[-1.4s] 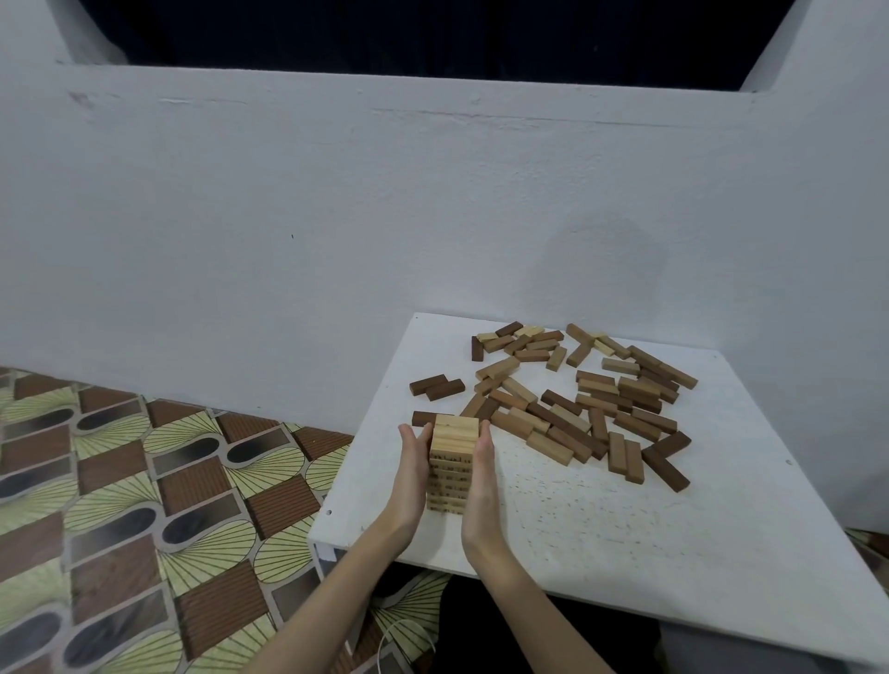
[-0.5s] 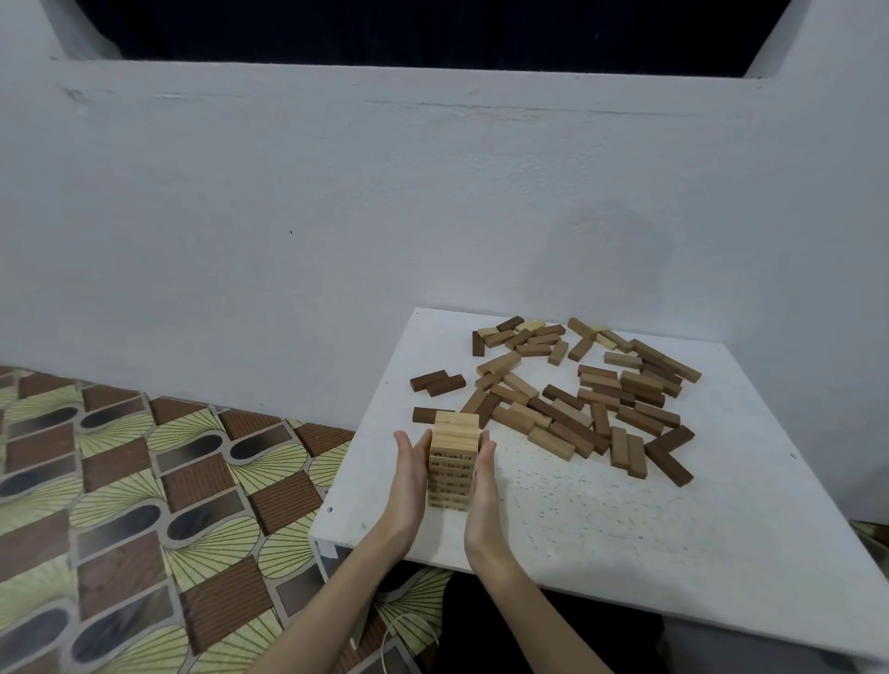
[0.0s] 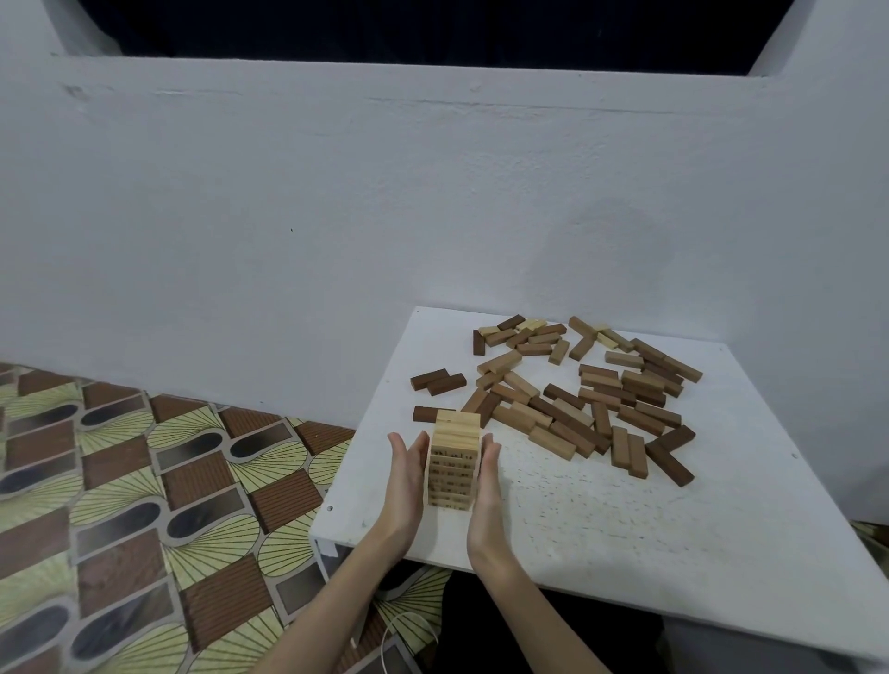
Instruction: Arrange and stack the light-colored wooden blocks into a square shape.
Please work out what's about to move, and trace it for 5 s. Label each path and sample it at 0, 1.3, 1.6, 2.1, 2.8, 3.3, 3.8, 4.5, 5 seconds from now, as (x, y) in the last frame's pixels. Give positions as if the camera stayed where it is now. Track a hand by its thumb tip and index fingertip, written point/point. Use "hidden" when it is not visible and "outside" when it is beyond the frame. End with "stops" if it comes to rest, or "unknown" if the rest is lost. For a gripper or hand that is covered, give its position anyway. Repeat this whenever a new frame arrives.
light wooden block: (489, 331) (489, 331) (489, 331) (489, 331) hidden hidden (526, 317) (508, 320) (563, 366)
light wooden block: (528, 324) (528, 324) (528, 324) (528, 324) (528, 324) (528, 324) (528, 324) (549, 328) (590, 382)
light wooden block: (536, 327) (536, 327) (536, 327) (536, 327) (536, 327) (542, 336) (549, 346) (575, 358) (602, 370)
left hand: (410, 428)/(430, 432) (391, 427)/(419, 426) (452, 355)/(468, 353) (589, 402)/(586, 396) (495, 316)/(491, 316) (488, 328)/(486, 324) (524, 310)/(520, 321) (506, 315)/(503, 325) (563, 383)/(564, 355)
right hand: (491, 444)/(476, 423) (512, 441)/(479, 426) (555, 392)/(545, 389) (620, 422)/(611, 414) (563, 322)/(554, 323) (539, 329)/(530, 317) (556, 346)/(550, 331) (552, 325)/(557, 322) (588, 368)/(591, 390)

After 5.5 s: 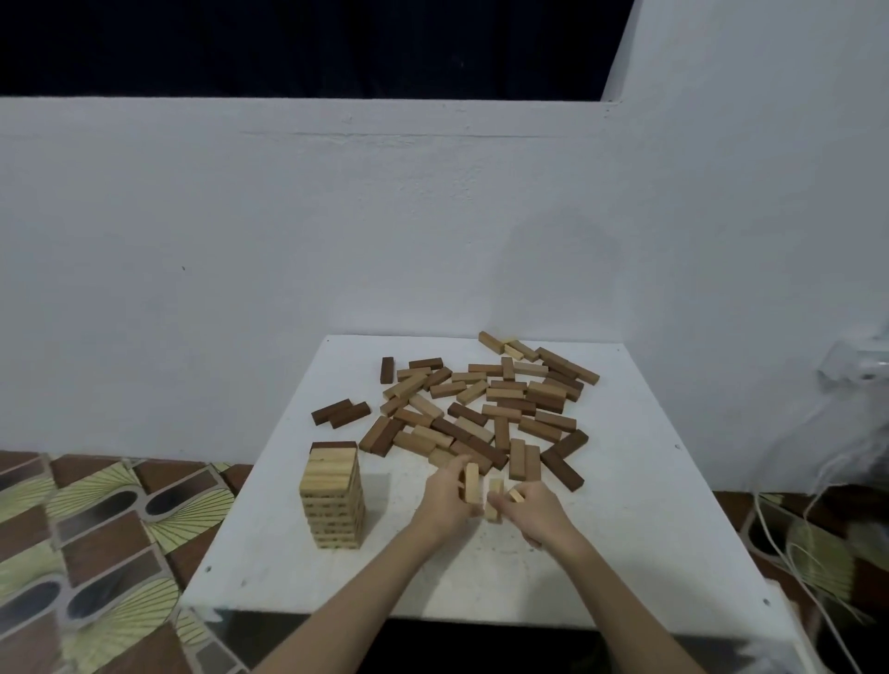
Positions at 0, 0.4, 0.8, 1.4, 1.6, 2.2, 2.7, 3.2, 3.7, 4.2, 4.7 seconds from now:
light wooden block: (472, 484) (467, 513) (474, 516) (479, 518) stops
light wooden block: (493, 499) (490, 519) stops
light wooden block: (515, 496) (513, 499) (515, 523) (508, 521) stops
left hand: (486, 507)/(478, 461) (484, 539)/(467, 483) (489, 540)/(475, 484) (495, 541)/(482, 484) (499, 542)/(484, 484) (490, 541)/(476, 484) (498, 537)/(483, 486) stops
right hand: (488, 492)/(513, 513) (482, 488)/(502, 506) (508, 514)/(516, 501) (507, 519)/(512, 513) (507, 515)/(511, 510) (503, 550)/(498, 484) (495, 547)/(488, 479) stops

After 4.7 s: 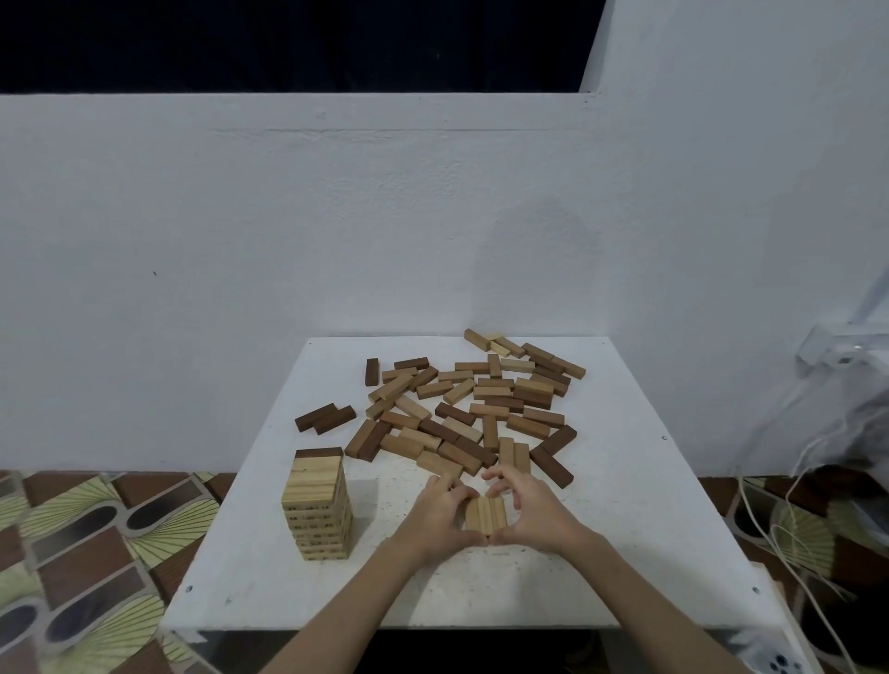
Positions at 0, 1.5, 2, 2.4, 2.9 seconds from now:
light wooden block: (472, 516) (307, 464) stops
light wooden block: (485, 516) (322, 463) (325, 466) stops
light wooden block: (499, 516) (338, 462) stops
left hand: (493, 533)/(479, 484) (308, 492)/(314, 446) (310, 494)/(316, 447) (298, 497)/(305, 417) (299, 510)/(311, 423)
right hand: (481, 543)/(479, 479) (287, 499)/(301, 414) (289, 500)/(300, 421) (299, 508)/(312, 406) (307, 516)/(316, 417)

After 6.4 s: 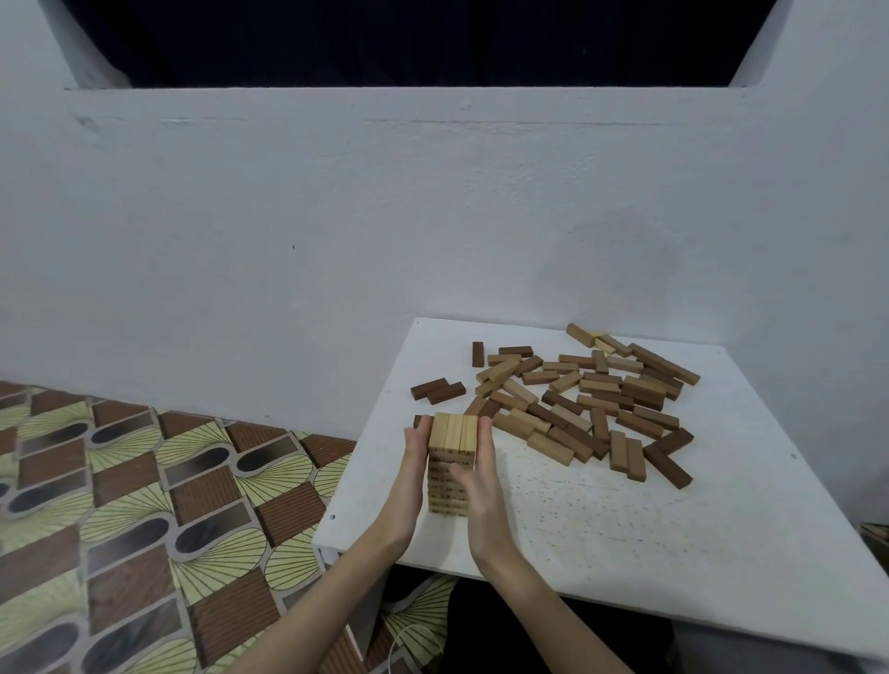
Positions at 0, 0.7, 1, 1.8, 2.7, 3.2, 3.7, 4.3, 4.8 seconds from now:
light wooden block: (603, 346) (603, 346) (603, 346) (603, 346) (607, 341) (611, 350) (626, 355) (648, 463) (645, 431)

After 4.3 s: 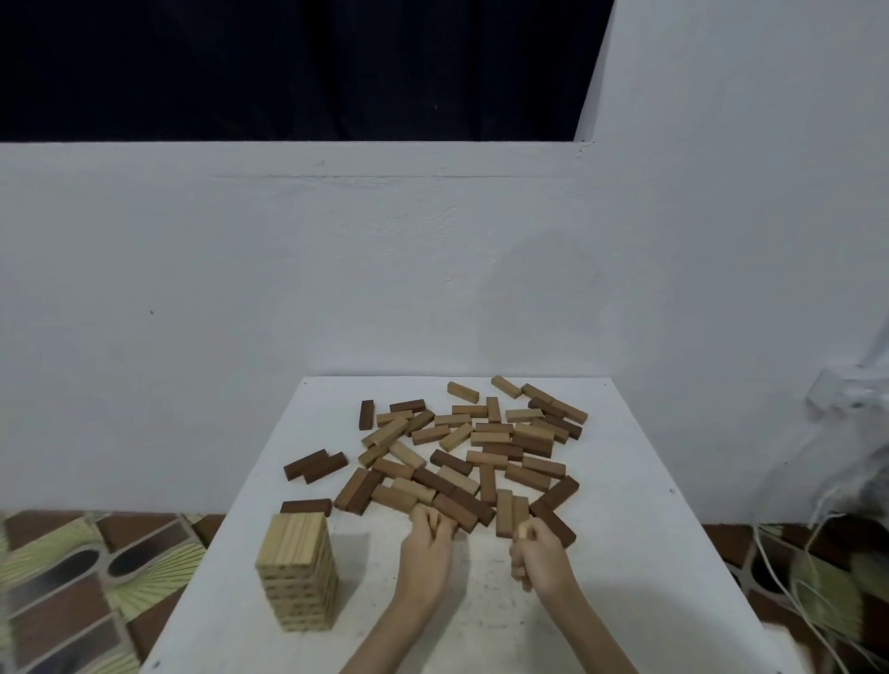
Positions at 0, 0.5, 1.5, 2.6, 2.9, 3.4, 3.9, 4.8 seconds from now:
light wooden block: hidden hidden hidden (452, 516) (448, 562) (453, 575) (449, 593) (458, 580)
light wooden block: (524, 531) (525, 490) (527, 431) (489, 545) (460, 601) (461, 606) (448, 609) (456, 596)
light wooden block: hidden hidden hidden hidden (491, 580) (509, 548) (461, 568) (460, 566)
left hand: (445, 511)/(446, 531) (426, 478)/(415, 459) (438, 437)/(427, 420) (444, 514)/(451, 507) (437, 551)/(442, 548) (468, 612)/(453, 559) (449, 625)/(435, 566) (446, 601)/(433, 557)
right hand: (522, 559)/(522, 550) (514, 469)/(488, 430) (561, 435)/(551, 434) (490, 542)/(496, 553) (462, 599)/(467, 599) (514, 565)/(498, 537) (481, 569)/(451, 534) (486, 597)/(487, 552)

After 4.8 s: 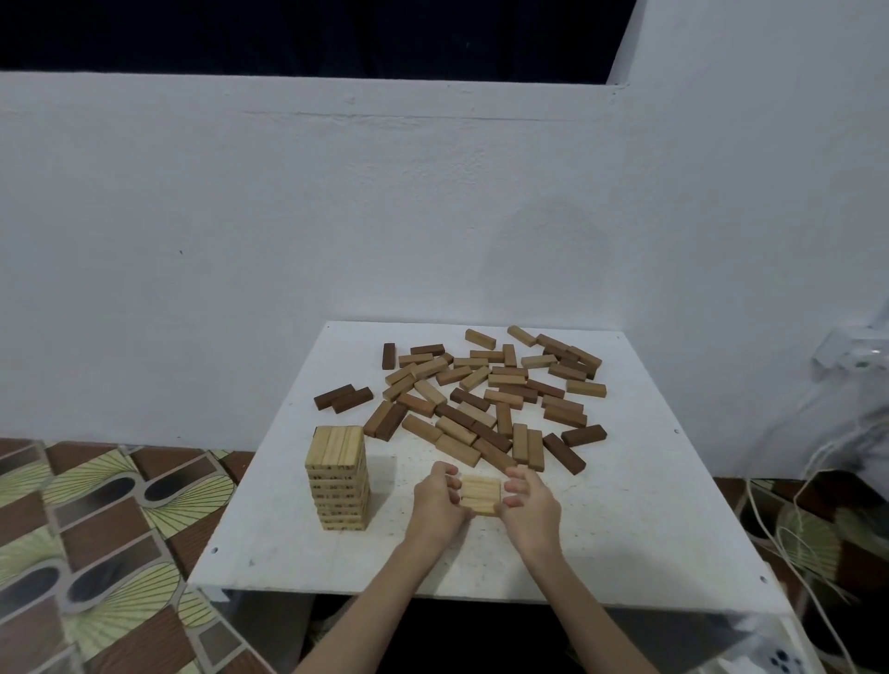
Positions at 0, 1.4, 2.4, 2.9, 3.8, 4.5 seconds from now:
light wooden block: (479, 495) (479, 493) (394, 405) (334, 431) (335, 439) (335, 439)
light wooden block: (478, 507) (479, 506) (393, 418) (334, 445) stops
light wooden block: (481, 484) (481, 482) (396, 391) (336, 418) (336, 427) (336, 427)
left hand: (469, 511)/(457, 475) (464, 509)/(454, 477) (372, 425)/(360, 384) (307, 453)/(298, 413) (314, 454)/(298, 409) (324, 485)/(327, 378)
right hand: (504, 509)/(506, 473) (503, 505)/(504, 480) (413, 421)/(426, 392) (350, 445)/(365, 414) (355, 438)/(373, 410) (337, 483)/(335, 373)

